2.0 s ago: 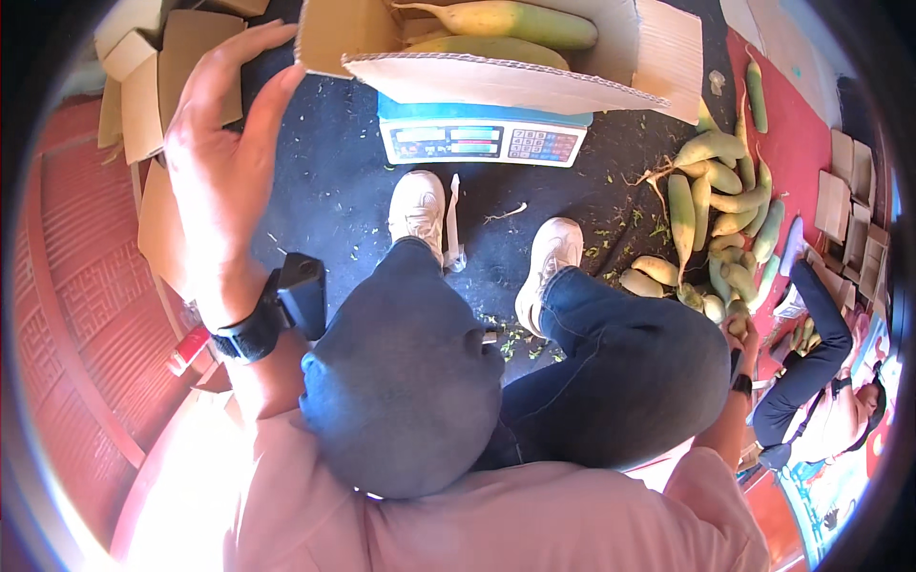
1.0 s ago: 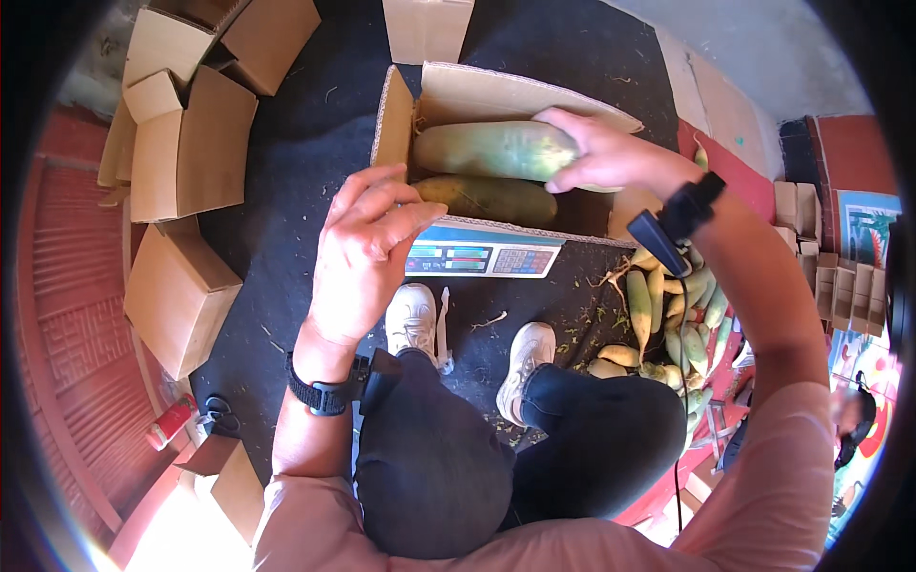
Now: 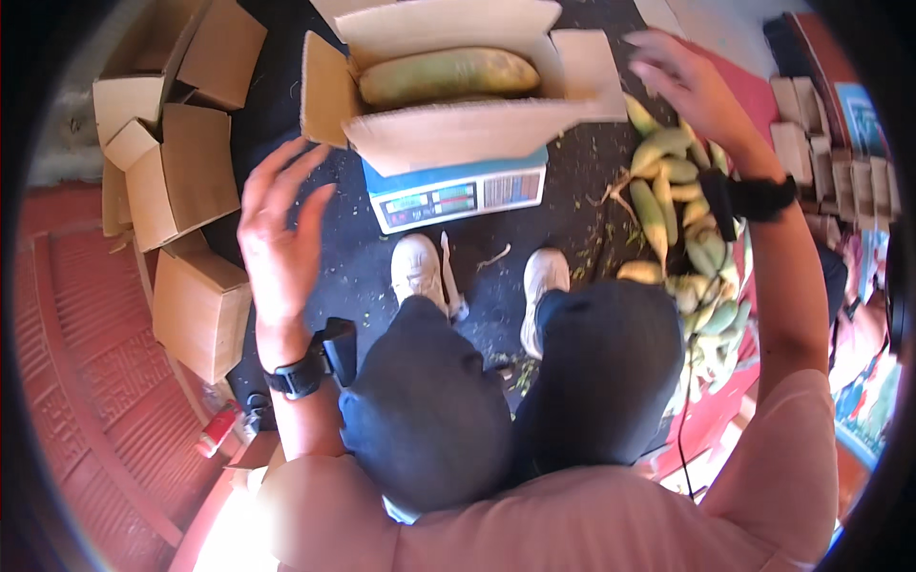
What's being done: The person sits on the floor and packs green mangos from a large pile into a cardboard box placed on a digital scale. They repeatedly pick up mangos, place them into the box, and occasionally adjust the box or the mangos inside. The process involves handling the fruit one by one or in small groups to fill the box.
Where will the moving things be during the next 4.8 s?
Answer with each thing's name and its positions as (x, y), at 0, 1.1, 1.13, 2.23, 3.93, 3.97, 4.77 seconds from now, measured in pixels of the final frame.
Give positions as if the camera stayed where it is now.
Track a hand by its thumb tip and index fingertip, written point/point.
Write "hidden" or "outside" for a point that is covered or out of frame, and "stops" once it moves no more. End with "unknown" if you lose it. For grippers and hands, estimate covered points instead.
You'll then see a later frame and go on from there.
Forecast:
pale yellow-green mango: hidden hidden hidden (662, 384) (588, 32) (543, 37) (462, 116)
left hand: (321, 186)/(321, 149) (262, 378)/(266, 344) (261, 374)/(265, 339) (255, 352)/(259, 320) (376, 183)/(394, 111) (371, 173)/(392, 113) (369, 159)/(385, 126)
right hand: (641, 70)/(633, 42) (673, 331)/(695, 339) (682, 326)/(707, 332) (670, 370)/(662, 371) (619, 84)/(590, 13) (582, 78)/(549, 12) (472, 75)/(452, 58)

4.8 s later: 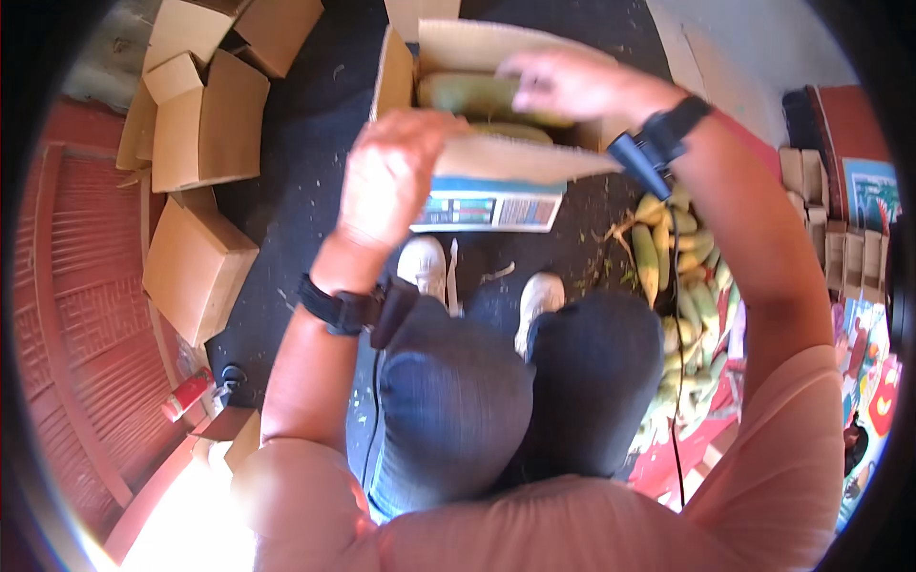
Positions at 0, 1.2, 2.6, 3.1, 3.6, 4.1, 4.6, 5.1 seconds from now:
open cardboard box with spread flaps: (494, 112) (516, 129) (520, 122) (685, 397) (596, 509) (574, 523) (550, 494) (550, 494)
large long green mango: (487, 97) (487, 97) (522, 114) (699, 382) (623, 445) (575, 476) (543, 493) (543, 493)
pale yellow-green mango: (508, 133) hidden (532, 162) (667, 429) hidden hidden hidden hidden
left hand: (427, 150)/(451, 124) (342, 327)/(345, 305) (503, 177)/(495, 172) (657, 437)/(655, 432) (584, 509)/(581, 506) (626, 516)/(626, 513) (653, 413)/(699, 407) (560, 329)/(636, 296)
right hand: (525, 99)/(510, 80) (622, 328)/(621, 312) (603, 89)/(591, 76) (744, 420)/(751, 413) (590, 527)/(595, 521) (547, 528)/(553, 527) (522, 523)/(531, 535) (529, 513)/(531, 517)

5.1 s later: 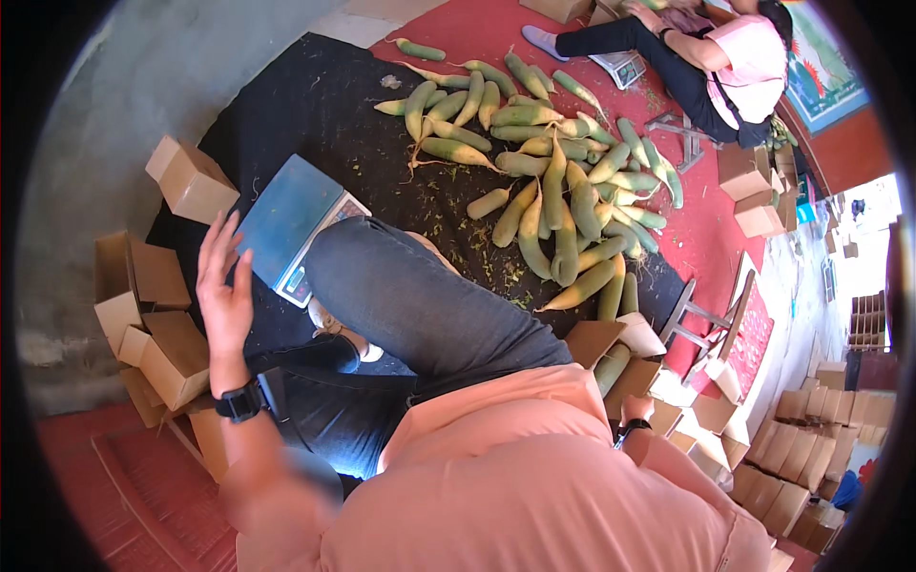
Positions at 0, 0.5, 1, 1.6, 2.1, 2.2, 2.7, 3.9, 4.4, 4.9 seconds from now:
cardboard box with upright flaps: (117, 286) (117, 286) (117, 286) (117, 286) (117, 286) (125, 297) hidden (234, 183) (237, 194) (223, 171)
black smartphone: hidden hidden hidden hidden hidden hidden hidden (353, 445) (376, 453) (407, 463)
left hand: (245, 252)/(236, 214) (190, 288)/(176, 258) (289, 446)/(276, 434) (306, 465)/(289, 462) (148, 324)/(121, 318) (140, 304)/(122, 284) (186, 356)/(161, 358) (391, 441)/(388, 445) (430, 458)/(422, 444) (458, 489)/(450, 467)
right hand: (630, 397)/(640, 399) (639, 391)/(650, 393) (585, 233)/(584, 210) (545, 212)/(541, 203) (567, 219)/(564, 203) (577, 223)/(573, 205) (566, 196)/(567, 185) (448, 97)/(433, 90) (249, 187)/(251, 177) (226, 151)/(221, 137)

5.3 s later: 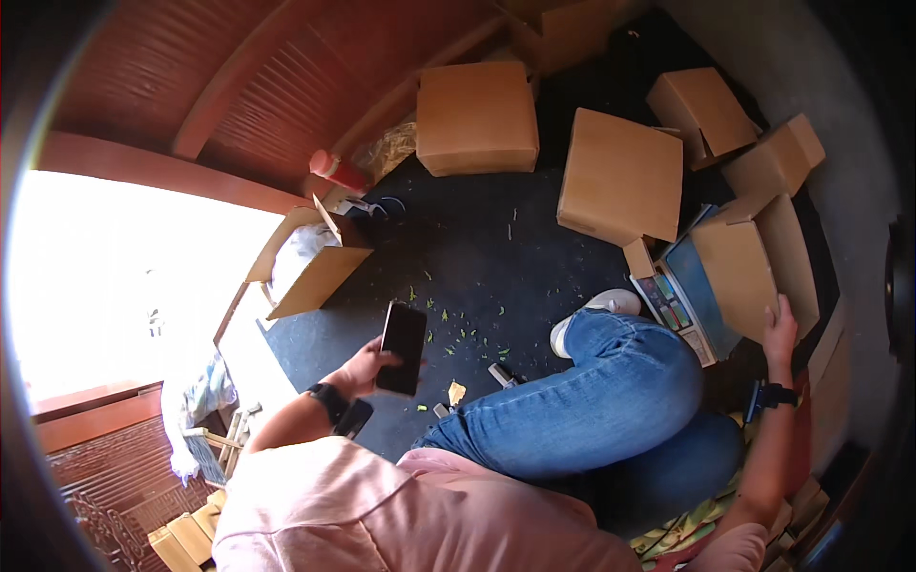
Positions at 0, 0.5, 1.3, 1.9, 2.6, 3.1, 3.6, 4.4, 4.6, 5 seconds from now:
cardboard box with upright flaps: (751, 265) (757, 271) (757, 271) (757, 271) (757, 271) (764, 268) (773, 289) (773, 289) (772, 287) (769, 295)
empty tan cardboard box: (620, 179) (620, 179) (620, 179) (620, 179) (620, 179) (627, 177) (602, 151) stops
black smartphone: (402, 347) (388, 212) (387, 157) (428, 135) (419, 142) (428, 135) stops
long tapered green mango: hidden hidden hidden hidden hidden hidden hidden (663, 507) (666, 508) (715, 513)
left hand: (403, 359)/(414, 336) (406, 227)/(401, 219) (403, 182)/(402, 175) (445, 165)/(440, 158) (430, 166)/(421, 162) (661, 236)/(675, 224) (611, 212)/(618, 219) (751, 187)/(750, 162) (744, 201)/(747, 187) (767, 220)/(753, 175)
right hand: (771, 310)/(781, 291) (802, 391)/(812, 373) (769, 410)/(778, 390) (758, 425)/(773, 405) (759, 435)/(782, 420) (771, 337)/(780, 319) (704, 486)/(722, 480) (650, 504)/(670, 503) (662, 513)/(675, 520) (718, 515)/(726, 520)

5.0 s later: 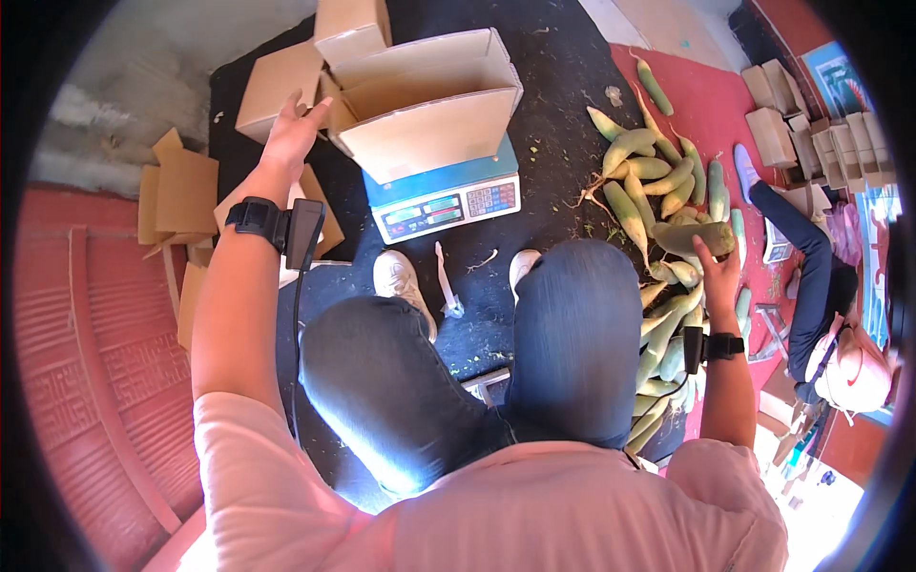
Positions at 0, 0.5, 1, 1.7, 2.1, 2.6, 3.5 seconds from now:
long tapered green mango: (694, 239) (683, 259) (632, 224) (643, 232) (722, 191) outside (414, 139)
small folding stool: (487, 386) (487, 386) (474, 385) (444, 315) (453, 300) stops
left hand: (329, 99)/(301, 94) (324, 358)/(327, 358) (363, 365)/(369, 366) (353, 339)/(357, 337) (239, 298)/(241, 288) (283, 96)/(273, 80) (348, 106)/(341, 79)
right hand: (698, 238)/(715, 226) (669, 268)/(696, 243) (634, 223)/(644, 201) (648, 240)/(659, 225) (742, 183)/(748, 180) outside (433, 156)/(414, 121)

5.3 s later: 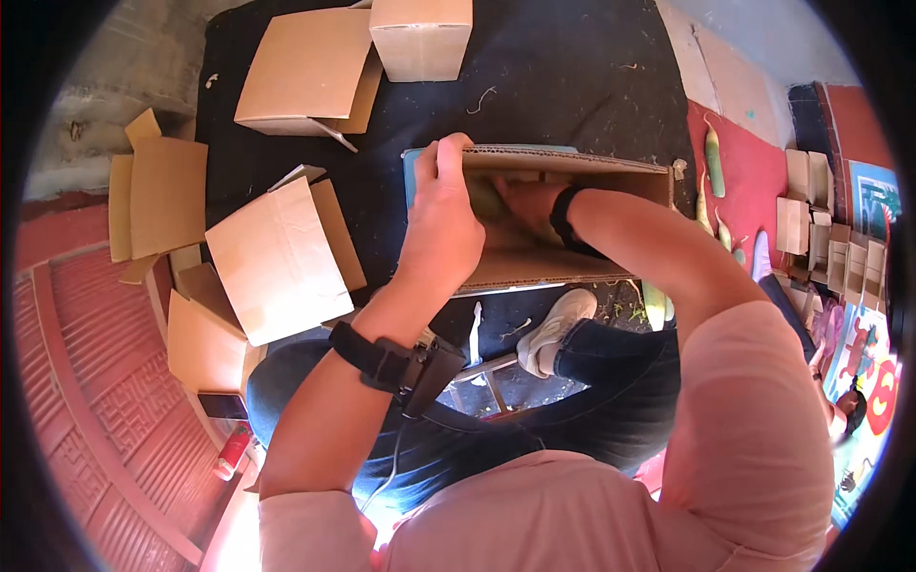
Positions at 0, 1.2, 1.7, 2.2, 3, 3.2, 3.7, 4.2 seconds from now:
cardboard box with upright flaps: (551, 217) (533, 209) (549, 209) (558, 227) (548, 222) (540, 223) (555, 215) (553, 213)
long tapered green mango: (490, 203) (513, 212) stops
plump green mango with yellow tip: hidden (641, 293) (644, 283) (737, 237) (506, 233) (498, 235) stops
small yellow-green mango: hidden (663, 284) (663, 284) (663, 284) (663, 284) (663, 284) (663, 284) (641, 285)
left hand: (450, 206)/(465, 144) (396, 172)/(392, 129) (406, 176)/(409, 129) (451, 160)/(451, 147) (464, 159)/(467, 146) (451, 155)/(457, 140) (434, 171)/(430, 139) (418, 177)/(409, 143)
right hand: (506, 220)/(493, 175) (646, 320)/(660, 309) (637, 306)/(657, 294) (750, 292)/(759, 222) (527, 243)/(502, 214) (529, 226)/(506, 196) (713, 275)/(718, 263) (638, 306)/(656, 285)

